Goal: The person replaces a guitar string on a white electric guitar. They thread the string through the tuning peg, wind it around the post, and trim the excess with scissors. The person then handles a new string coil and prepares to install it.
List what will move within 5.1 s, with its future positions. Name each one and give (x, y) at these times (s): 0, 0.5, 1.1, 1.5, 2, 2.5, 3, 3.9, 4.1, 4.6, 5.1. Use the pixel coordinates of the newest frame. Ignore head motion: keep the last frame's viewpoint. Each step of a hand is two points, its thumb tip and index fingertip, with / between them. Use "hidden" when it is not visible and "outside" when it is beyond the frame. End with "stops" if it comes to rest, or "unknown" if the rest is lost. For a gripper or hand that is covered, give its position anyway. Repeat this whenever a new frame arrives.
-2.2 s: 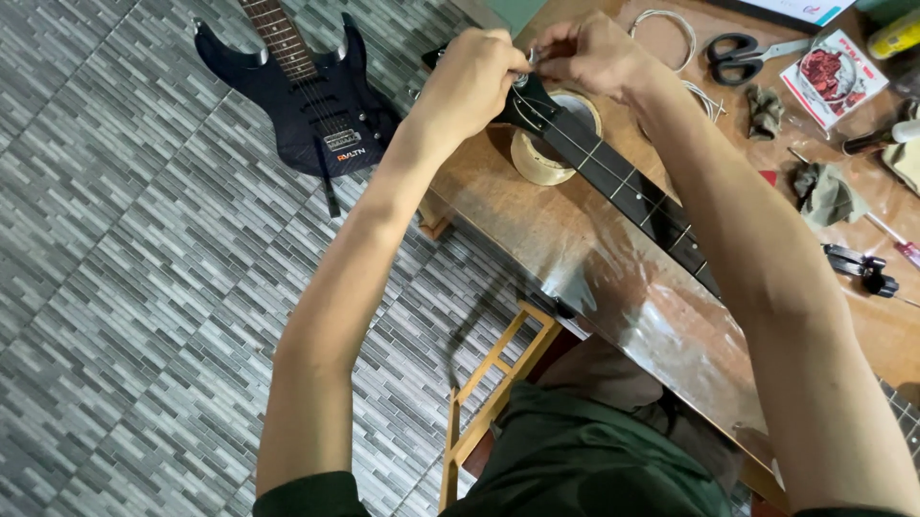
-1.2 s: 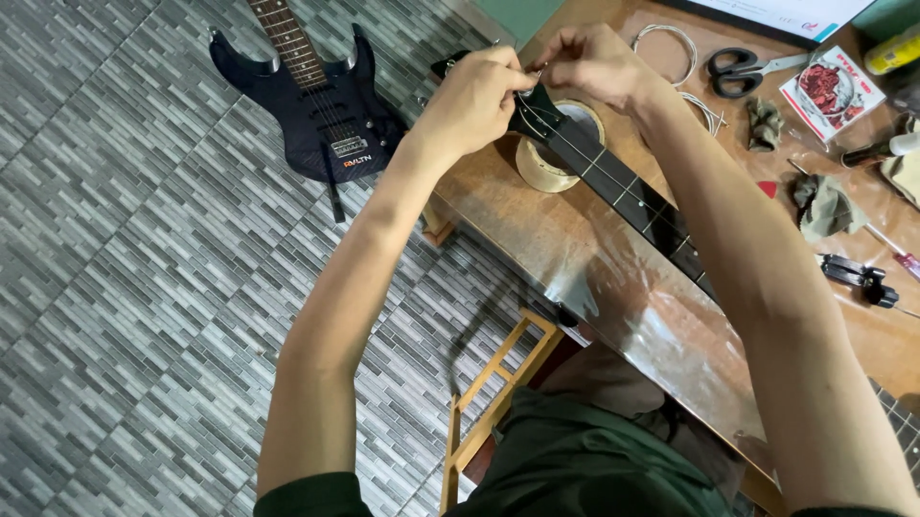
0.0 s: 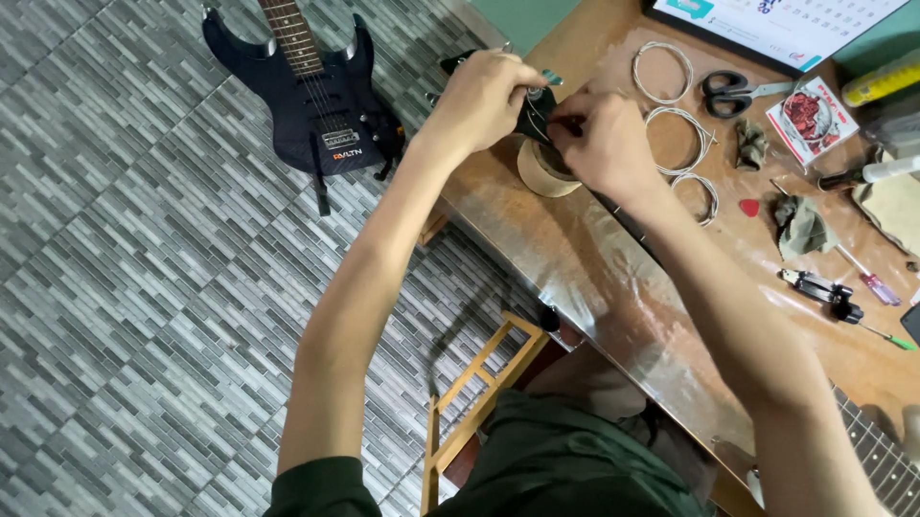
small green-handled screwdriver: (891, 339) (891, 339) hidden hidden hidden hidden (579, 82) hidden hidden (609, 86) (610, 83)
silver guitar string: (538, 121) (538, 111) (607, 147) (599, 154) (565, 136) (599, 163) (600, 159) (603, 163) stops
left hand: (516, 86)/(545, 84) (519, 72)/(523, 58) (565, 91)/(565, 74) (564, 89)/(560, 71) (553, 119)/(548, 85) (566, 119)/(553, 92) (567, 118)/(558, 86) (566, 114)/(555, 91) (566, 112)/(555, 89) (566, 113)/(561, 76) (567, 111)/(559, 79)
right hand: (561, 128)/(548, 124) (598, 141)/(591, 120) (887, 282)/(888, 260) (827, 211)/(818, 203) (577, 96)/(568, 97) (577, 89)/(573, 92) (573, 89)/(577, 100) (551, 83)/(560, 77) (575, 80)/(587, 80) (600, 87)/(599, 88) (601, 83)/(599, 82)

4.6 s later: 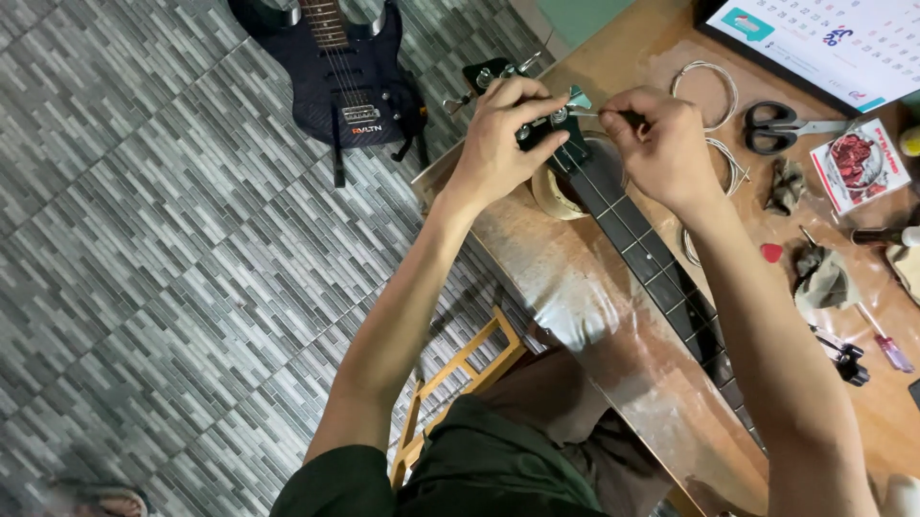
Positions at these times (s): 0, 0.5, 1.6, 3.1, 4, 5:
right hand: (606, 115)/(605, 115) (606, 111)/(605, 111) (575, 117)/(569, 113) (581, 133)/(570, 125) (552, 93)/(542, 97) (589, 125)/(595, 119)

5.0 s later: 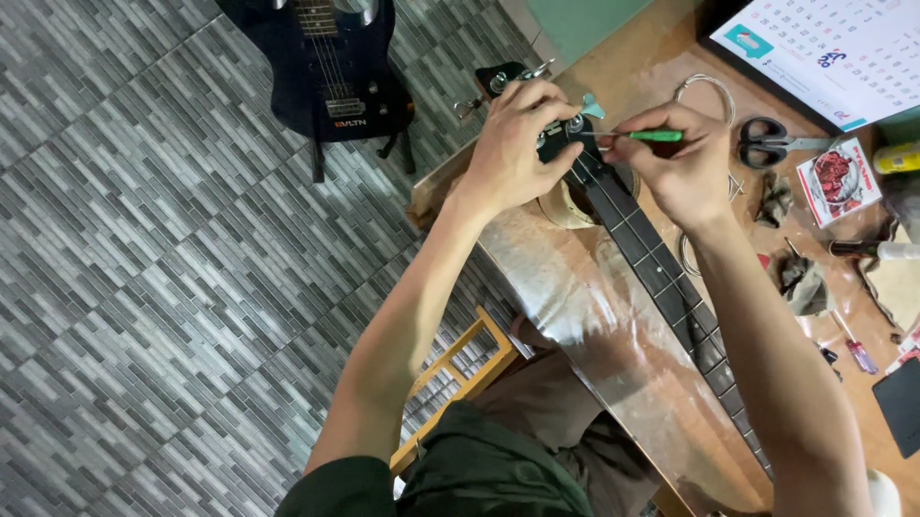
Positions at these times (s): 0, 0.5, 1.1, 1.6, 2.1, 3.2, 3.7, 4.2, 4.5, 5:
small green-handled screwdriver: (632, 135) (599, 138) (598, 133) (614, 136) (662, 176) (659, 216) stops
left hand: (583, 147)/(576, 114) (582, 148)/(576, 117) (572, 134)/(576, 114) (576, 130)/(579, 113) (574, 127)/(578, 113) stops
right hand: (609, 139)/(616, 134) (610, 140)/(602, 136) (609, 136)/(602, 136) (623, 142)/(609, 129) (677, 182)/(669, 172) (590, 112)/(582, 108) (584, 109)/(572, 98) (598, 116)/(582, 109) (592, 109)/(574, 89) (587, 113)/(586, 102)

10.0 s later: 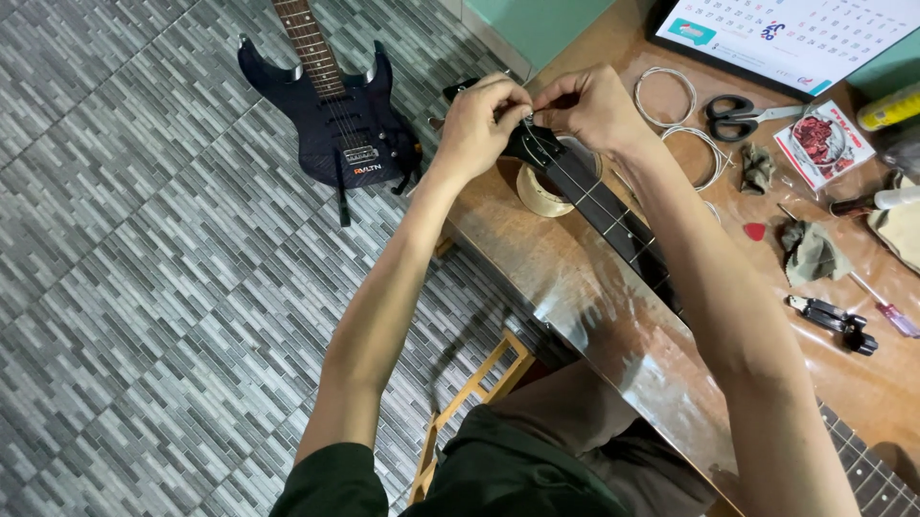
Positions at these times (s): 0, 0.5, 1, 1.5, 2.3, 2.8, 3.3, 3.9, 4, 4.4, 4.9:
left hand: (530, 108)/(530, 107) (508, 99)/(530, 106) (534, 113)/(541, 106) (530, 99)/(534, 103) (532, 118)/(537, 91) stops
right hand: (532, 120)/(531, 110) (531, 121)/(537, 106) (529, 120)/(539, 110) (528, 123)/(533, 109) (531, 121)/(535, 110) (544, 91)/(543, 105) (551, 102)/(544, 106) (551, 108)/(536, 81) (549, 109)/(530, 89) (554, 110)/(553, 107) (545, 107)/(549, 108)

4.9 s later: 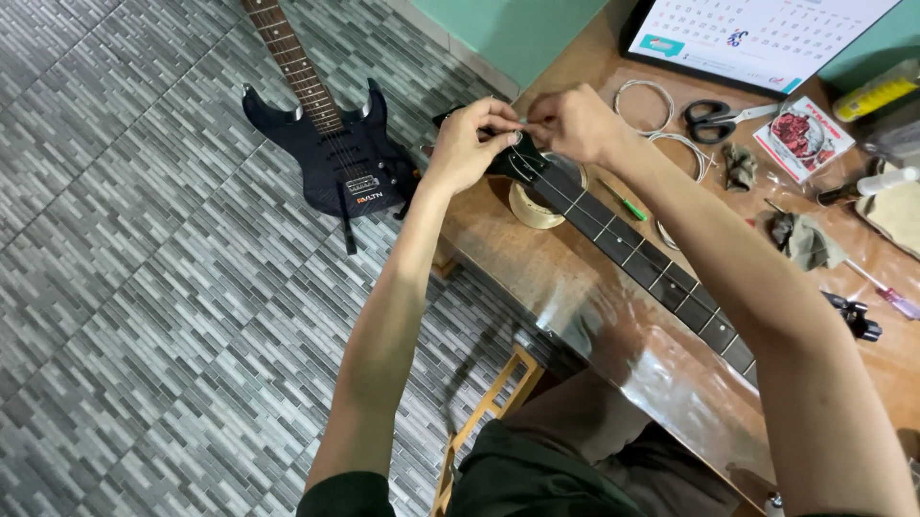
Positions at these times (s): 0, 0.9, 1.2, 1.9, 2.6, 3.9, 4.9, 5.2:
left hand: (518, 138)/(517, 124) (519, 137)/(518, 124) (518, 137)/(519, 125) (516, 139)/(516, 126) (516, 136)/(523, 122) (510, 147)/(522, 128) (530, 125)/(539, 135) unknown
right hand: (528, 130)/(532, 130) (527, 133)/(519, 124) (533, 127)/(519, 112) (533, 134)/(532, 139) (527, 124)/(533, 134) (525, 121)/(522, 129) (541, 136)/(535, 137) (540, 140)/(538, 137)

